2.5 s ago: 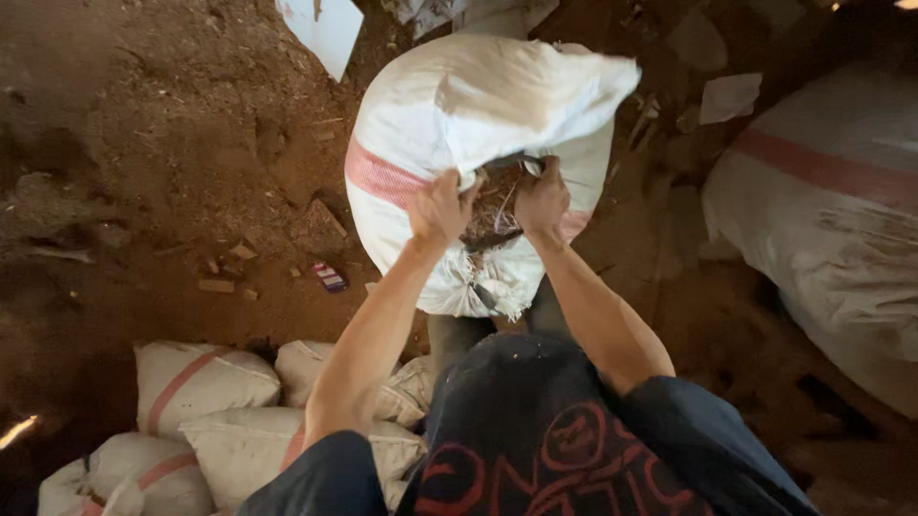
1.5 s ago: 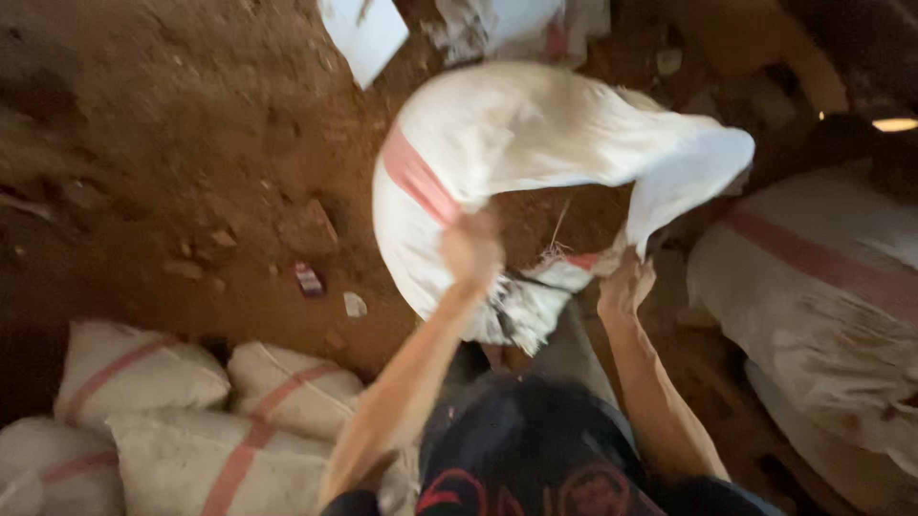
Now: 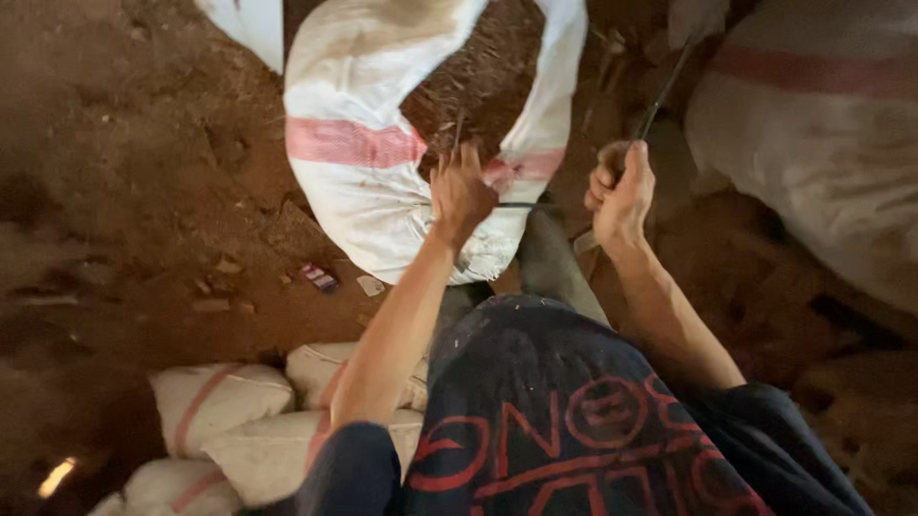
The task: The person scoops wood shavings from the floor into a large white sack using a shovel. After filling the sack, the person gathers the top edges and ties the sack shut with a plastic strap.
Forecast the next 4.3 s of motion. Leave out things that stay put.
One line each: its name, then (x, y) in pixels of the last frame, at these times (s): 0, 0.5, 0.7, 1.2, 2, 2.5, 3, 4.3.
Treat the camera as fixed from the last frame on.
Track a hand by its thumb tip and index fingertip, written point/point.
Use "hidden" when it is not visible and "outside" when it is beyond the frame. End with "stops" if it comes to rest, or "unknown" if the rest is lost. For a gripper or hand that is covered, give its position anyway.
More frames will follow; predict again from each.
black plastic strap: (631, 158) (539, 233) (539, 238) (546, 198) (519, 198) (511, 215) (517, 233) (526, 211)
left hand: (506, 176)/(479, 141) (517, 192)/(507, 187) (517, 187)/(513, 192) (530, 189)/(529, 202) (515, 188)/(507, 201) (517, 189)/(491, 201) (523, 185)/(502, 194) (522, 195)/(495, 216)
right hand: (641, 144)/(610, 161) (576, 188)/(554, 184) (570, 195)/(550, 192) (546, 204)/(543, 204) (527, 194)/(520, 190) (508, 189)/(501, 186) (518, 202)/(510, 195) (522, 194)/(512, 199)

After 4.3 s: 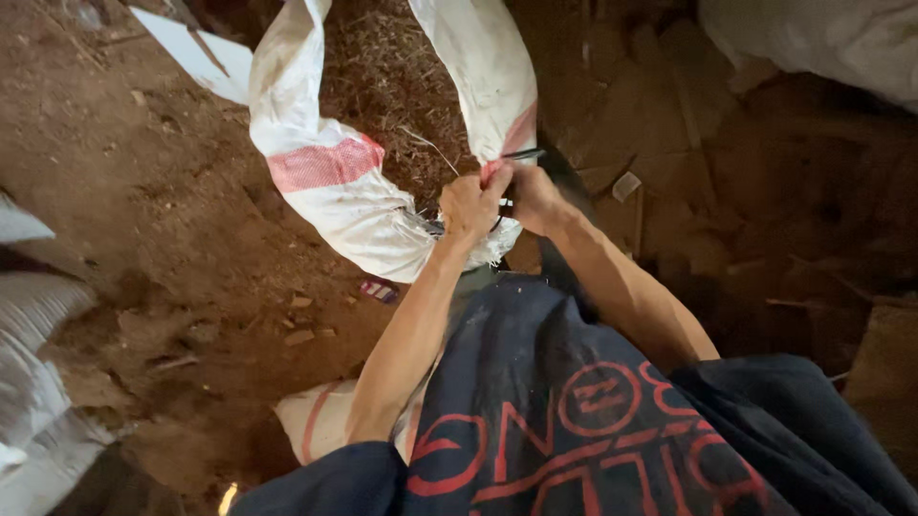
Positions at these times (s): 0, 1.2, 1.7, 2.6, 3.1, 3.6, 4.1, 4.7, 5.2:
large white sack with red stripe: (396, 129) (372, 136) (387, 118) (367, 138) (380, 127) (376, 130) (365, 132) (361, 141) (345, 159)
black plastic strap: (509, 179) (446, 181) (428, 165) (385, 124) (399, 142) (398, 168) (400, 183) (412, 190) hidden
left hand: (500, 164)/(485, 193) (434, 192)/(345, 174) (462, 181)/(430, 169) (375, 154)/(366, 153) (379, 166)/(384, 161) (384, 171)/(393, 179) (389, 177)/(402, 181) (392, 182)/(399, 185) (401, 199)/(375, 189)
right hand: (500, 163)/(491, 171) (430, 108)/(445, 132) (410, 109)/(426, 127) (395, 143)/(397, 161) (404, 153)/(397, 157) (384, 158)/(389, 151) (384, 175)/(389, 175) (394, 178)/(387, 178) (373, 173)/(371, 187)

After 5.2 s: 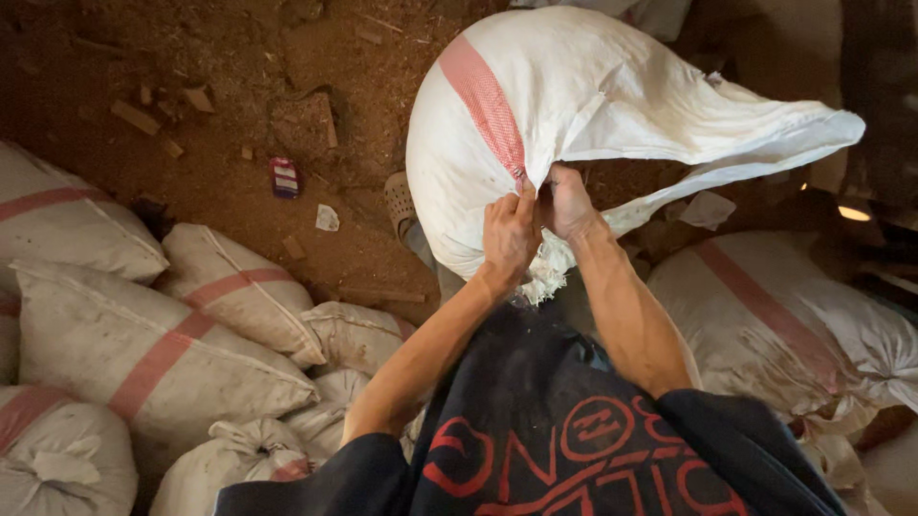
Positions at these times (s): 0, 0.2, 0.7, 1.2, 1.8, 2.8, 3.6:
black plastic strap: hidden hidden hidden (538, 204) (537, 194) (530, 196) (556, 141)
left hand: (533, 207)/(529, 180) (538, 206)/(538, 200) (538, 201)/(536, 192) (511, 156)/(512, 151) (516, 168)/(521, 159) (527, 174)/(513, 150) (554, 148)/(554, 135)
right hand: (535, 168)/(523, 173) (537, 176)/(520, 178) (530, 172)/(536, 188) (530, 170)/(523, 172) (546, 154)/(535, 150) (536, 163)/(539, 165) (572, 137)/(571, 136)

